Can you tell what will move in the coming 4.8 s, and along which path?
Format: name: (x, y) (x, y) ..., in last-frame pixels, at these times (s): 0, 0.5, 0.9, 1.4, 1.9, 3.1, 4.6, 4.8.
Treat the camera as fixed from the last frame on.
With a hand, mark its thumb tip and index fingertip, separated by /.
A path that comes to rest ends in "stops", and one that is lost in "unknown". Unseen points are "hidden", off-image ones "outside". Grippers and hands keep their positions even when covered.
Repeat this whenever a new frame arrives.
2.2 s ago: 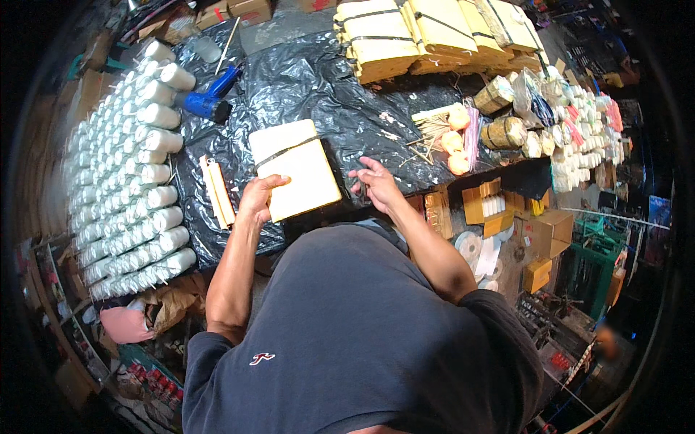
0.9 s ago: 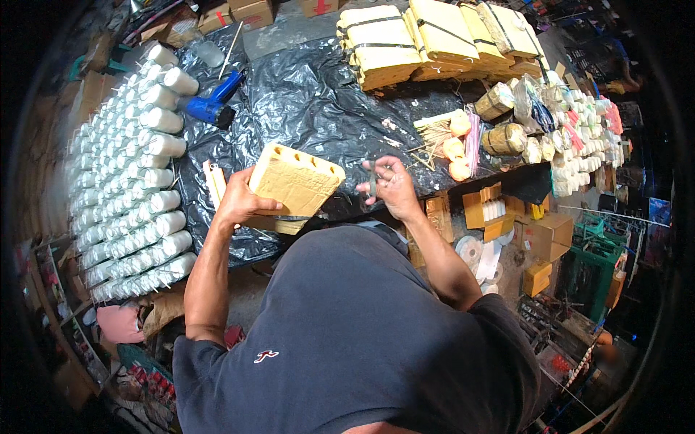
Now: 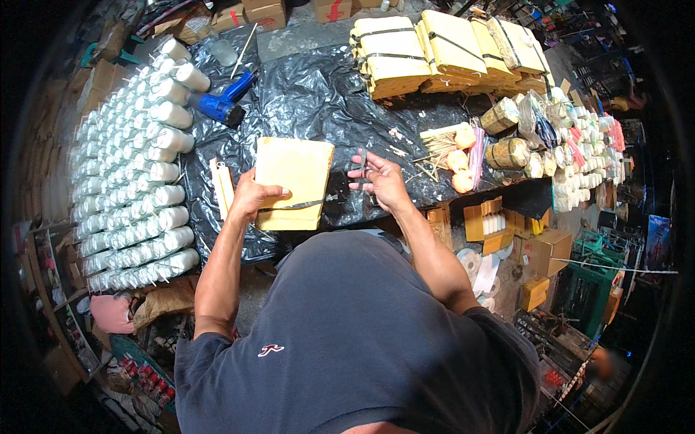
yellow rectangular candle mold: (293, 182) (290, 182) (301, 170) (291, 150) (287, 101) (302, 91) stops
black rubber strap: (295, 206) (296, 202) (325, 182) (364, 164) (402, 149) (411, 143) (441, 131) hidden
left hand: (285, 192)/(281, 172) (285, 188)/(281, 172) (296, 173)/(294, 163) (281, 154)/(283, 150) (281, 103)/(280, 101) (307, 101)/(283, 93) (375, 111)/(367, 107) (363, 75)/(345, 78)
right hand: (360, 167)/(356, 154) (359, 169)/(355, 161) (367, 171)/(366, 162) (368, 207)/(369, 203) (395, 149)/(397, 148) (399, 145)/(398, 141) (425, 134)/(434, 123) (437, 116)/(458, 101)

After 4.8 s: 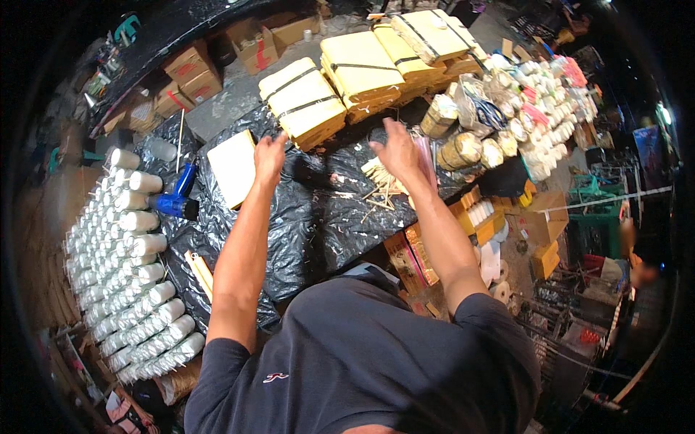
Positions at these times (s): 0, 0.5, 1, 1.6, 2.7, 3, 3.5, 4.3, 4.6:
yellow grooved mold half: (302, 98) (299, 96) (305, 181) (290, 244) (270, 243) (279, 241) (282, 232) (277, 241) (280, 254)
yellow grooved mold half: (304, 103) (302, 101) (307, 184) (296, 240) (271, 245) (283, 238) (287, 228) (278, 243) (282, 250)
black rubber strap: (292, 80) (291, 80) (302, 167) hidden (379, 135) hidden hidden hidden hidden
black rubber strap: (307, 104) (309, 105) (316, 206) hidden (282, 255) (290, 253) (302, 245) (409, 142) hidden
left hand: (285, 133)/(273, 140) (291, 110)/(279, 121) (308, 197)/(293, 181) (289, 263)/(279, 253) (265, 246)/(261, 240) (282, 241)/(276, 244) (294, 221)/(286, 225) (258, 248)/(251, 228) (266, 267)/(273, 235)
right hand: (369, 146)/(386, 121) (324, 116)/(331, 120) (331, 212)/(333, 194) (291, 238)/(290, 231) (372, 140)/(378, 129) (294, 284)/(290, 236) (302, 266)/(294, 246) (399, 138)/(398, 143) (307, 251)/(300, 215)

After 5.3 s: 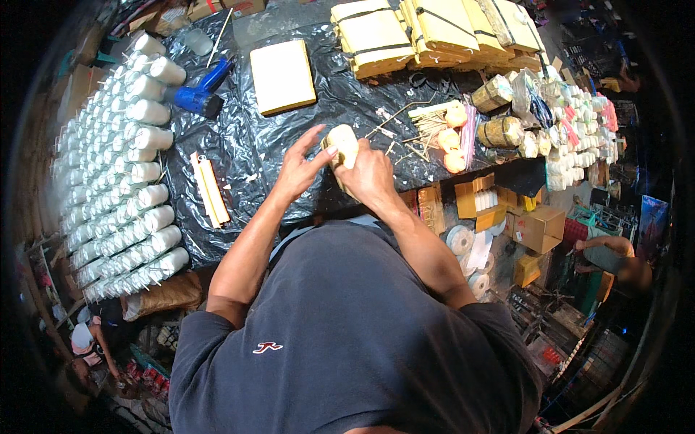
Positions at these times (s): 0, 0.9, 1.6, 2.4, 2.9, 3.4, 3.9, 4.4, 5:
yellow grooved mold half: (341, 154) (314, 164) (304, 173) (311, 165) (297, 154) (303, 161) (300, 164) (307, 140) (313, 138)
yellow grooved mold half: (347, 151) (320, 160) (311, 169) (318, 160) (304, 152) (308, 159) (304, 163) (311, 139) (316, 138)
left hand: (334, 151)/(322, 129) (321, 189)/(316, 136) (307, 166)/(293, 135) (312, 161)/(297, 128) (302, 156)/(293, 126) (308, 149)/(287, 127) (296, 160)/(279, 134) (303, 135)/(285, 110) (313, 129)/(292, 107)
right hand: (341, 166)/(360, 151) (317, 198)/(317, 166) (316, 216)/(325, 168) (327, 183)/(316, 147) (289, 188)/(312, 137) (339, 185)/(345, 166) (403, 182)/(406, 176) (430, 166)/(428, 164) (454, 151)/(457, 145)

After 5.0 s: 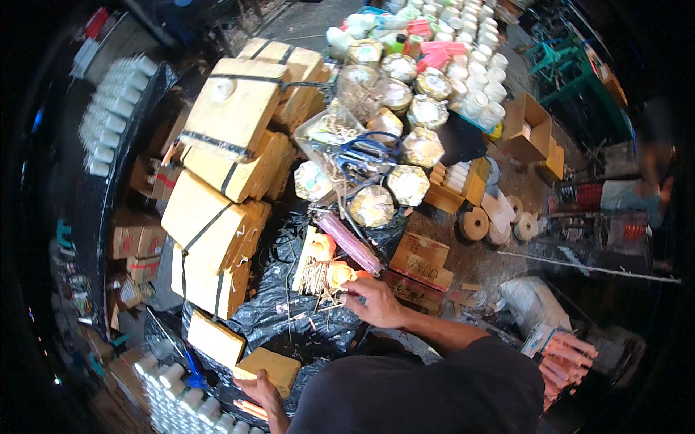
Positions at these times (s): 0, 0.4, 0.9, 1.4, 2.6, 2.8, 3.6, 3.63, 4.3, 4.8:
yellow grooved mold half: (268, 371) (269, 375) (270, 377) (268, 363) (329, 400) (335, 423) (286, 395) (283, 394) (267, 369) (267, 376)
yellow grooved mold half: (269, 369) (271, 373) (270, 374) (270, 361) (329, 399) (336, 421) (287, 393) (285, 392) (267, 365) (265, 372)
wax-stained metal scraper: hidden hidden hidden hidden hidden hidden (422, 358) (411, 357) (334, 382) (307, 392)
left hand: (261, 373)/(240, 366) (266, 381)/(243, 375) (266, 382)/(245, 376) (257, 360)/(243, 353) (306, 421)/(297, 402) outside/(306, 425) (274, 394)/(258, 391) (273, 392)/(257, 389) (259, 363)/(237, 360) (249, 371)/(236, 369)
right hand: (344, 301)/(343, 289) (350, 318)/(347, 303) (392, 340)/(391, 337) (433, 383)/(437, 378) (503, 372)/(511, 369) (506, 373)/(507, 372) (438, 366)/(438, 349) (429, 366)/(427, 349) (335, 389)/(335, 380) (312, 393)/(308, 387)

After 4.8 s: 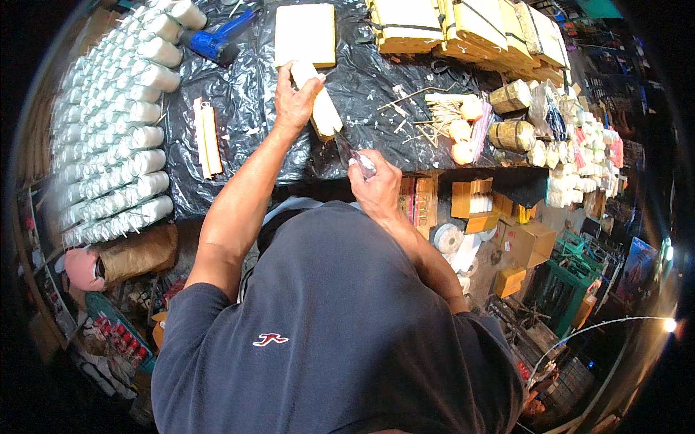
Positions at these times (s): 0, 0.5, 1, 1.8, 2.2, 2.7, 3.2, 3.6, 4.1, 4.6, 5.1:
yellow grooved mold half: (315, 104) (317, 102) (316, 102) (315, 103) (314, 103) (313, 101) (304, 107) (285, 124) (274, 137) (287, 131) (278, 132)
yellow grooved mold half: (323, 100) (331, 99) (332, 100) (332, 99) (331, 99) (330, 99) (328, 99) (353, 95) (358, 105) (366, 105) (353, 97)
wax-stained metal scraper: (353, 155) (354, 160) (357, 164) (352, 159) (354, 165) (378, 145) stops
bunch of orange taper candles: hidden hidden hidden hidden hidden hidden (319, 100) (346, 83) (353, 92) (364, 89) (345, 76)
bunch of orange taper candles: hidden hidden hidden hidden hidden hidden hidden (298, 143) (278, 154) (290, 149) (292, 149)
left hand: (319, 78)/(301, 64) (329, 80)/(306, 63) (331, 81)/(309, 64) (329, 82)/(309, 64) (328, 82)/(308, 64) (326, 97)/(299, 62) (311, 109)/(294, 75) (279, 130)/(270, 105) (246, 133)/(246, 123) (269, 130)/(250, 130) (353, 116)/(328, 64)
right hand: (354, 161)/(360, 153) (354, 167)/(359, 162) (356, 170)/(363, 165) (352, 165)/(362, 164) (354, 164)/(363, 166) (384, 132)/(405, 129) (326, 111)/(325, 94) (380, 91)/(371, 78) (387, 86)/(393, 83) (402, 74)/(398, 73) (369, 58)/(368, 65)

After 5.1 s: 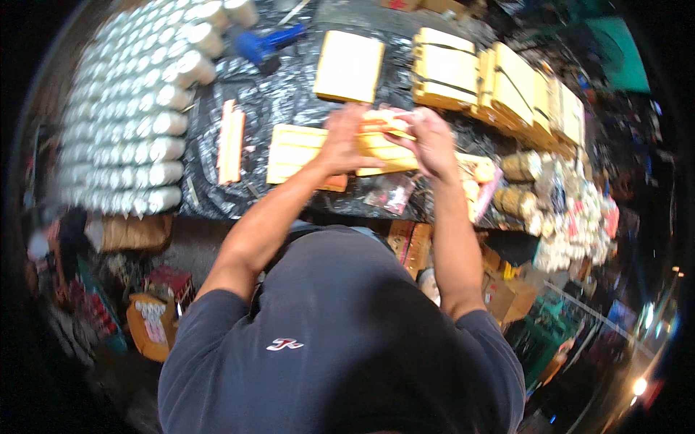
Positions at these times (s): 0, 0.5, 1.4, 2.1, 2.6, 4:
bunch of orange taper candles: (380, 122) (215, 140) (232, 143) stops
bunch of orange taper candles: (315, 179) (315, 179) (309, 176) (248, 152) (215, 141) (220, 153)
left hand: (379, 162)/(369, 107) (224, 154)/(205, 159) (266, 178)/(262, 167) (270, 175)/(248, 145) (231, 152)/(203, 148) (292, 168)/(295, 141)
right hand: (410, 114)/(408, 121) (336, 167)/(337, 162) (289, 166)/(289, 166) (247, 117)/(244, 121) (324, 185)/(323, 186) (305, 192)/(313, 155)

